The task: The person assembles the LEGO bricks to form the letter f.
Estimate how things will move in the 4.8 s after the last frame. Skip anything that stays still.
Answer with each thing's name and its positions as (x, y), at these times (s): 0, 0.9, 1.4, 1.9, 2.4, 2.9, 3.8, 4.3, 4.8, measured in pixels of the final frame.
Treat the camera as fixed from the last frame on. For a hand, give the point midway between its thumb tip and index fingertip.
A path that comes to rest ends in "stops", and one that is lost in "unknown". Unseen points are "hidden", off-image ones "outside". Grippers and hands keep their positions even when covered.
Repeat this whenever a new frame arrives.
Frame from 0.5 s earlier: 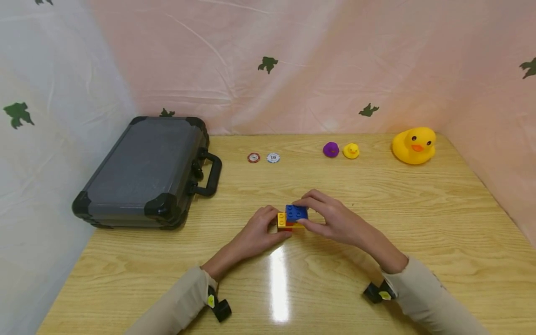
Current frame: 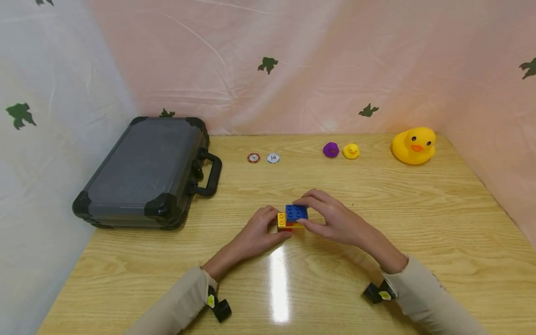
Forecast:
red, yellow and blue LEGO assembly: (292, 219) (292, 219) (292, 219) (292, 219) (292, 219) (292, 219) (292, 205) (292, 200) (291, 198)
right hand: (297, 214) (308, 215) (306, 221) (307, 223) (307, 223) (307, 223) (305, 208) (305, 202) (303, 200)

